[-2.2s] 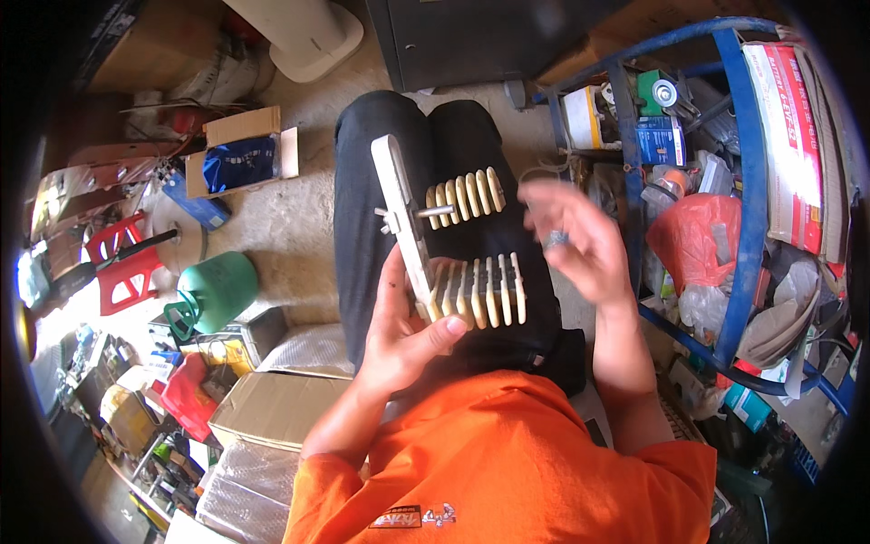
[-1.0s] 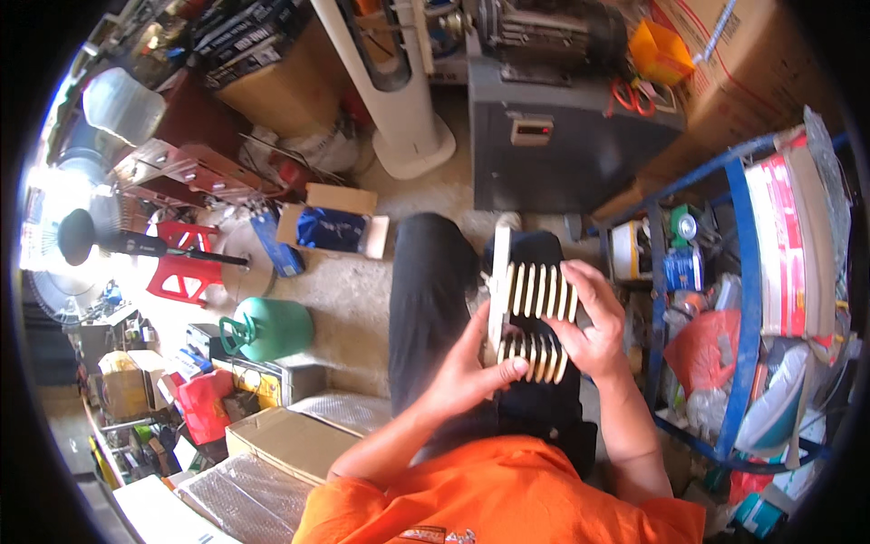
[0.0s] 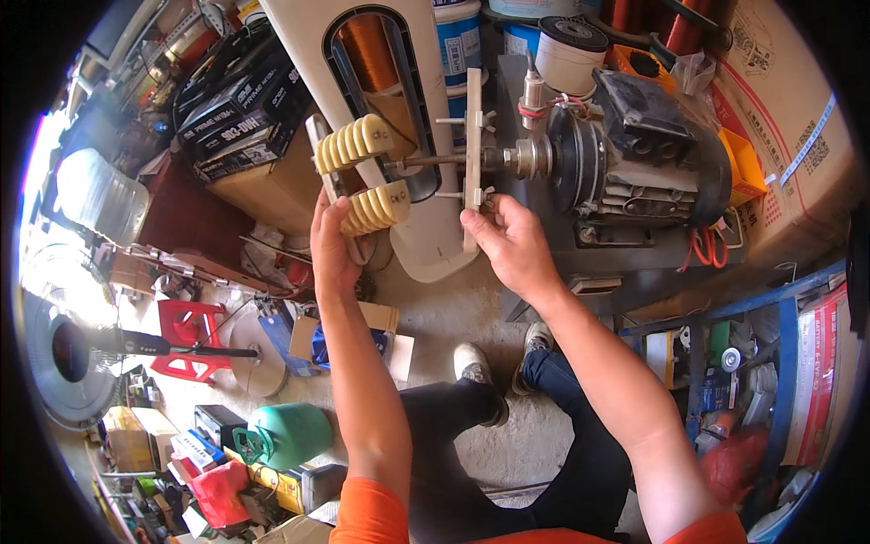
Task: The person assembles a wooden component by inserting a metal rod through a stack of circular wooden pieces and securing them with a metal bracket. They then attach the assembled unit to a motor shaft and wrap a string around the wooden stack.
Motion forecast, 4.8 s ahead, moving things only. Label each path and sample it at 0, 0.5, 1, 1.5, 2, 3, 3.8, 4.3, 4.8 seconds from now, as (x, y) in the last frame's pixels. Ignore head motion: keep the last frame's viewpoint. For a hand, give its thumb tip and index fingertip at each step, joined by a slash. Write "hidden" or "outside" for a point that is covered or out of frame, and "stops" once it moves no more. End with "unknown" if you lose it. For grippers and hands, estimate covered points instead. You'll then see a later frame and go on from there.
slotted wooden bar with attached ribbed stack: (356, 204) (394, 191) (406, 191) (412, 191) (395, 179) (410, 175) stops
ribbed stack of wooden discs: (353, 143) (401, 127) (421, 123) (422, 125) (398, 109) (414, 109) stops
left hand: (343, 199)/(347, 174) (376, 180)/(383, 161) (393, 184)/(384, 153) (401, 178)/(388, 151) (385, 165)/(380, 148) (401, 159)/(396, 143) stops
right hand: (465, 215)/(468, 214) (466, 215)/(470, 219) (464, 214)/(467, 215) (463, 217)/(472, 204) (562, 495)/(566, 484) (534, 517)/(536, 507) (524, 520)/(524, 510) stops

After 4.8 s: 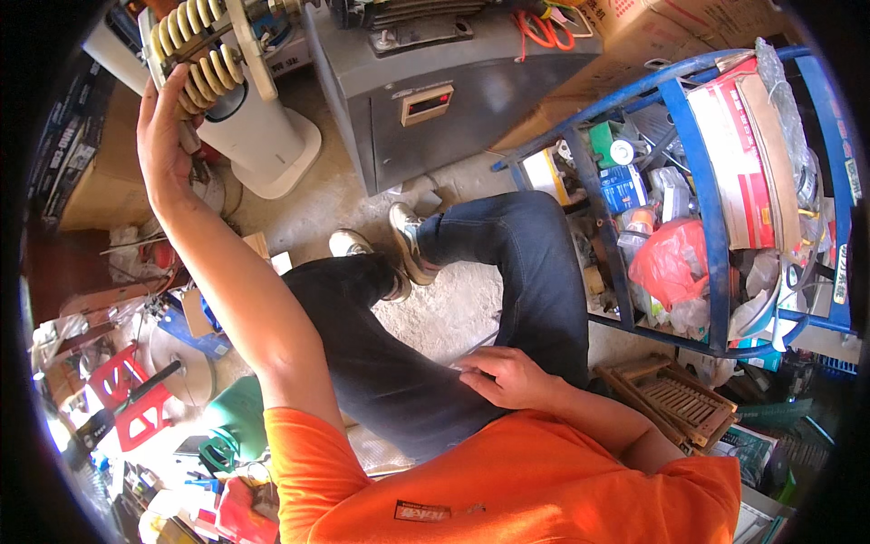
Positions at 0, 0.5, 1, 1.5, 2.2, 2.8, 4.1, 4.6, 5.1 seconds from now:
ribbed stack of wooden discs: (188, 22) (200, 18) (172, 30) (181, 20) stops
left hand: (180, 68)/(175, 61) (186, 61)/(184, 55) (206, 78)/(176, 75) (200, 78)/(173, 83) (198, 78)/(177, 82) (200, 79)/(178, 82) (204, 79)/(180, 78) (208, 81)/(184, 78) (214, 79)/(188, 77)
right hand: (466, 379)/(459, 368) (462, 372)/(459, 360) (179, 35)/outside (181, 33)/(189, 26) (186, 45)/(189, 36) (185, 44)/(185, 35) (190, 42)/(183, 40) stops

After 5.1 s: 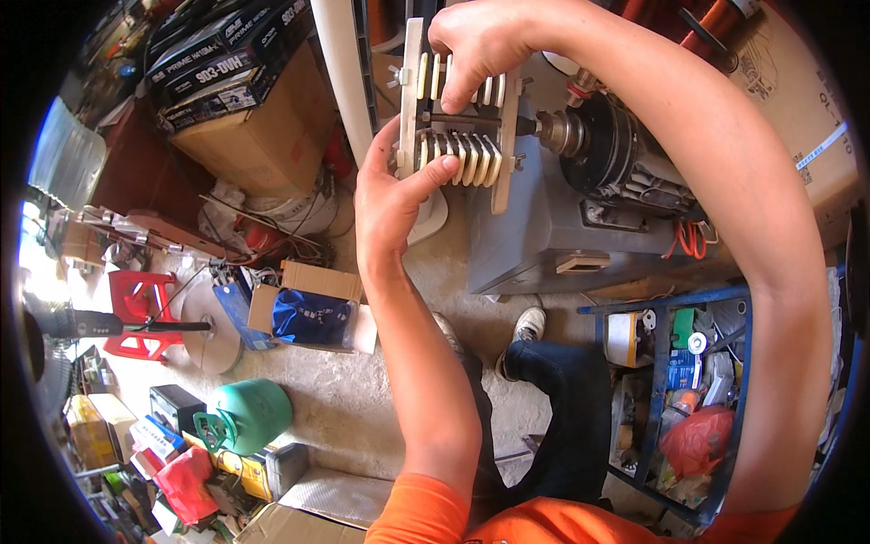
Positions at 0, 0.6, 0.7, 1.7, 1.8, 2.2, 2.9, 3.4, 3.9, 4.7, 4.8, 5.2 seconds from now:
right hand: (465, 111)/(441, 91) (466, 112)/(445, 94) (464, 113)/(445, 93) (467, 111)/(452, 90) (467, 110)/(450, 89) (465, 109)/(443, 88) (460, 160)/(463, 129) (431, 175)/(455, 152) (465, 110)/(467, 76) (471, 114)/(445, 94) stops

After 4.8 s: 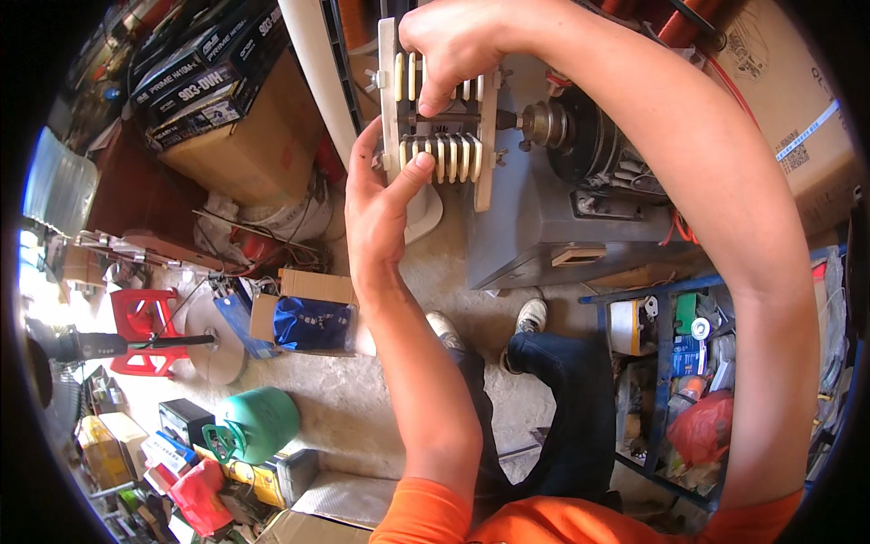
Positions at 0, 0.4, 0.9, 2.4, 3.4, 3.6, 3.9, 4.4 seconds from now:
slotted wooden bar with attached ribbed stack: (412, 147) (411, 151) (416, 151) (414, 147) (411, 147) (406, 148) (409, 147) (393, 113)
ribbed stack of wooden discs: (439, 79) (438, 81) (443, 78) (440, 84) (408, 79) (402, 82) (408, 77) (417, 82)
left hand: (431, 156)/(390, 124) (433, 158)/(392, 122) (439, 160)/(396, 120) (435, 150)/(395, 122) (434, 141)/(390, 114) (429, 143)/(386, 116) (431, 141)/(388, 116) (476, 176)/(445, 136)
right hand: (448, 112)/(420, 92) (446, 117)/(418, 95) (447, 106)/(443, 72) (435, 127)/(436, 96) (414, 117)/(421, 94) (411, 112)/(418, 89) (418, 105)/(426, 66) (443, 89)/(424, 53)

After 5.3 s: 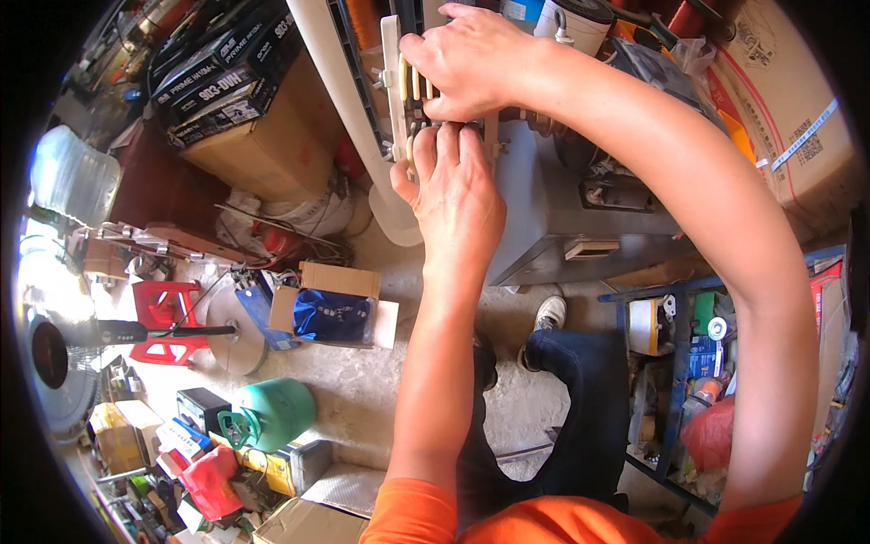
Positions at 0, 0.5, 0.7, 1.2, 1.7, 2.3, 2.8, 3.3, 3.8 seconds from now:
slotted wooden bar with attached ribbed stack: (402, 129) (414, 141) (415, 139) (417, 140) (415, 140) (414, 141) (415, 139) (431, 146) (425, 147)
ribbed stack of wooden discs: (421, 79) (425, 76) (431, 75) (434, 74) (435, 75) (434, 76) (432, 75) (451, 72) (443, 72)
left hand: (469, 171)/(470, 140) (426, 143)/(393, 140) (436, 135)/(403, 135) (437, 136)/(403, 141) (436, 137)/(399, 139) (438, 137)/(403, 141) (433, 138)/(400, 139) (397, 126)/(405, 96) (383, 135)/(401, 116)
right hand: (440, 93)/(429, 60) (429, 107)/(419, 85) (415, 106)/(408, 100) (421, 102)/(412, 94) (418, 106)/(406, 97) (419, 104)/(411, 94) (411, 106)/(413, 87) (570, 229)/(560, 235) (581, 378)/(580, 381)

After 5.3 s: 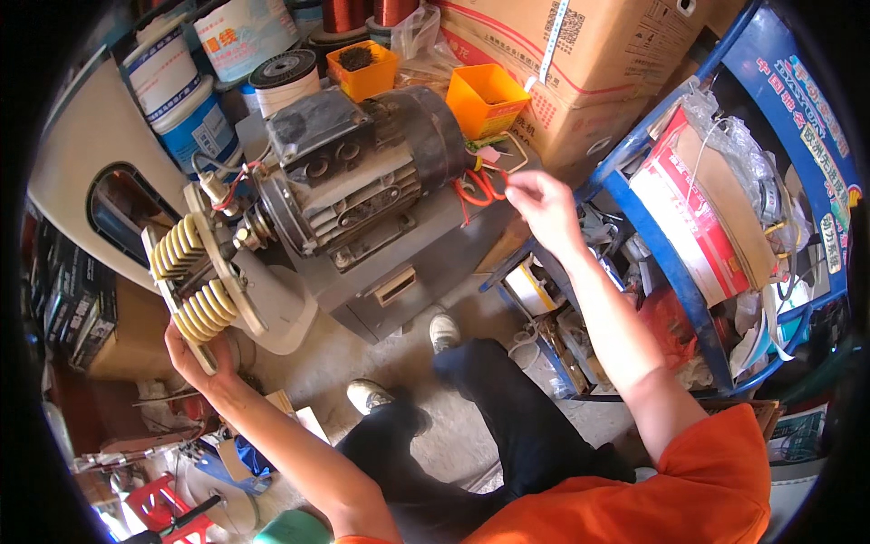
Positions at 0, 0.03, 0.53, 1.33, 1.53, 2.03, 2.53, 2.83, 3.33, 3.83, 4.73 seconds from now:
slotted wooden bar with attached ribbed stack: (192, 313) (192, 311) (188, 315) (200, 310) (205, 309) (215, 298) (217, 295) (217, 292) (208, 295) stops
ribbed stack of wooden discs: (178, 246) (178, 247) (177, 249) (183, 246) (187, 244) (194, 235) (193, 233) (194, 231) (189, 237) stops
silver open-end wrench: hidden hidden hidden hidden hidden (563, 118) (179, 275) (180, 302) (188, 308) (185, 308) (172, 317)
left hand: (174, 322)/(181, 300) (174, 322)/(182, 301) (168, 323)/(179, 302) (174, 320)/(180, 300) (180, 317)/(183, 290) (188, 307)/(200, 286) (189, 303)/(199, 282) (191, 300)/(200, 279) stops
right hand: (508, 193)/(509, 184) (506, 183)/(507, 173) (478, 152)/(497, 143) (467, 182)/(471, 172) (473, 167)/(481, 152) (597, 149)/(586, 144) (180, 255)/(183, 245) (197, 302)/(184, 298) (222, 314)/(201, 318) (219, 309)/(194, 317) (189, 318)/(185, 317)

